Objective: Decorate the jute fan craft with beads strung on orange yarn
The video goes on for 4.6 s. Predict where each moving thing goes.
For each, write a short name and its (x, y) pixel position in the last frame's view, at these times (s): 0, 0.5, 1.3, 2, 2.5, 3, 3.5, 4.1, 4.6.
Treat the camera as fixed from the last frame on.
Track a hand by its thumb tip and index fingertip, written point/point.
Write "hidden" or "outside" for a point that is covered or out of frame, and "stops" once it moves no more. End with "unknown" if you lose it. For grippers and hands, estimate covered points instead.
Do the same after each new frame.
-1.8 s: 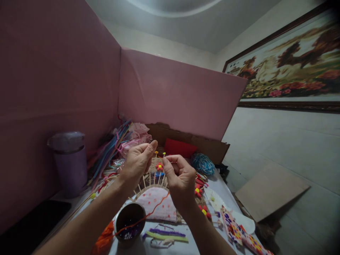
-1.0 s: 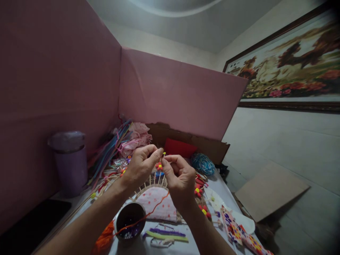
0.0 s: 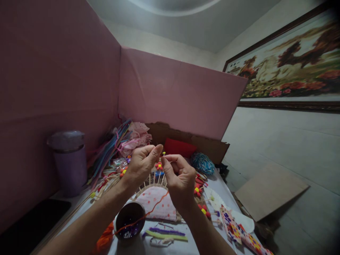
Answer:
left hand: (163, 145)/(154, 161) (162, 147)/(158, 155) (165, 154)/(164, 152) (167, 155)/(163, 155) stops

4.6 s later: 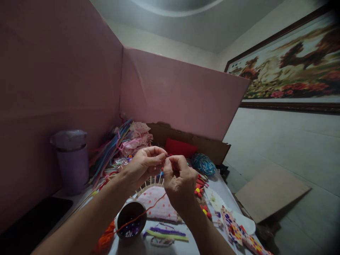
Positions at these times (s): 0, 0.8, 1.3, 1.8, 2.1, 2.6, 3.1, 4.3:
orange yarn strand: (167, 156) (166, 156) (166, 156) (166, 156) (166, 156) (165, 157) (165, 154) (160, 150)
left hand: (169, 156)/(165, 156) (169, 155)/(165, 155) (168, 155)/(164, 155) (168, 155)/(164, 155) (168, 156)/(165, 156) (166, 158)/(165, 151) (168, 152)/(164, 152) (157, 142)/(155, 148)
right hand: (167, 162)/(167, 164) (167, 161)/(167, 161) (166, 161)/(167, 161) (166, 161)/(167, 161) (167, 161)/(167, 161) (164, 163)/(165, 157) (167, 156)/(166, 155) (166, 156)/(165, 159)

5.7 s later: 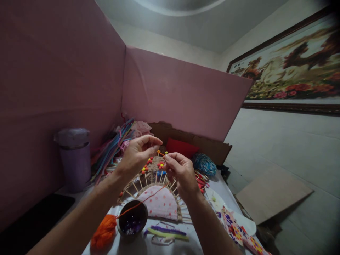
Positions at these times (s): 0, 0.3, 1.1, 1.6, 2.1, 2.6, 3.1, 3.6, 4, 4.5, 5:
orange yarn strand: (162, 154) (165, 156) (165, 156) (157, 152) (163, 156) (160, 153) (153, 150) (152, 155) (151, 153) (160, 160) (164, 161)
left hand: (161, 146)/(163, 145) (163, 154)/(167, 159) (162, 154)/(164, 158) (146, 141)/(148, 139) (167, 151)/(165, 161) (167, 152)/(161, 158) (158, 143)/(155, 147) (147, 143)/(148, 141) (144, 142)/(143, 141) (162, 166)/(165, 162) (166, 163)/(166, 166)
right hand: (166, 155)/(165, 159) (165, 155)/(166, 162) (164, 156)/(164, 160) (170, 155)/(171, 160) (166, 156)/(167, 162) (163, 155)/(164, 163) (158, 159)/(156, 165) (158, 161)/(161, 167) (160, 160)/(163, 166) (162, 157)/(165, 167) (166, 153)/(166, 167)

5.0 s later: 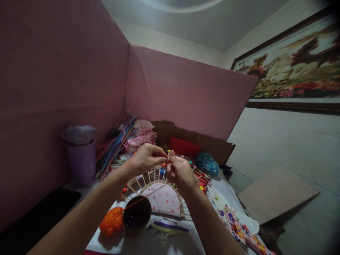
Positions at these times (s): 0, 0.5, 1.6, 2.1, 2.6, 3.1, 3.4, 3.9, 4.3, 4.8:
orange yarn strand: (167, 159) (164, 157) (164, 155) (161, 166) (161, 162) (161, 158) (161, 158) (158, 159) stops
large metal scissors: hidden hidden hidden hidden hidden hidden hidden (210, 161) (221, 189) (186, 200)
left hand: (169, 160)/(169, 163) (163, 158)/(164, 158) (167, 156)/(165, 156) (166, 157)/(165, 156) (165, 156)/(164, 155) (164, 153)/(162, 154) (163, 152)/(162, 152) (159, 153)/(160, 153) stops
right hand: (170, 151)/(169, 165) (166, 154)/(167, 165) (164, 157)/(165, 159) (203, 163)/(204, 169) (215, 178)/(213, 179) (200, 174)/(200, 171) (201, 171)/(200, 168) (214, 168)/(214, 160) (221, 198)/(214, 190) (178, 225)/(178, 195)

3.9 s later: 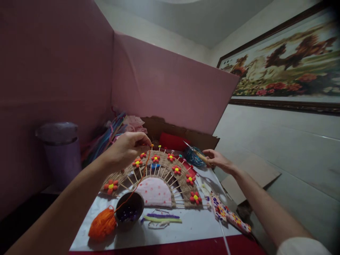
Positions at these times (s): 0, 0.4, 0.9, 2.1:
large metal scissors: (198, 154) (208, 178) (177, 191) (168, 193)
right hand: (202, 161)/(201, 153) (208, 186)/(202, 179) (170, 215)/(170, 187) (157, 219)/(168, 197)

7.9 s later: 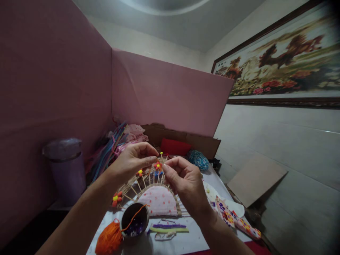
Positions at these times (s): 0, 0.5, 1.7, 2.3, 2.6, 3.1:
orange yarn strand: (159, 161) (161, 159) (163, 159) (166, 160) (173, 155) (158, 154)
thin needle: hidden (160, 164) (162, 164) (166, 161) (177, 151) (173, 154)
left hand: (161, 159)/(157, 157) (162, 158)/(158, 157) (162, 158)/(159, 158) (165, 164)/(161, 164) (164, 159)/(159, 163) (160, 151)/(153, 155)
right hand: (163, 165)/(164, 171) (159, 168)/(159, 173) (161, 169)/(160, 173) (166, 164)/(164, 168) (176, 155)/(175, 160) (174, 157)/(172, 162)

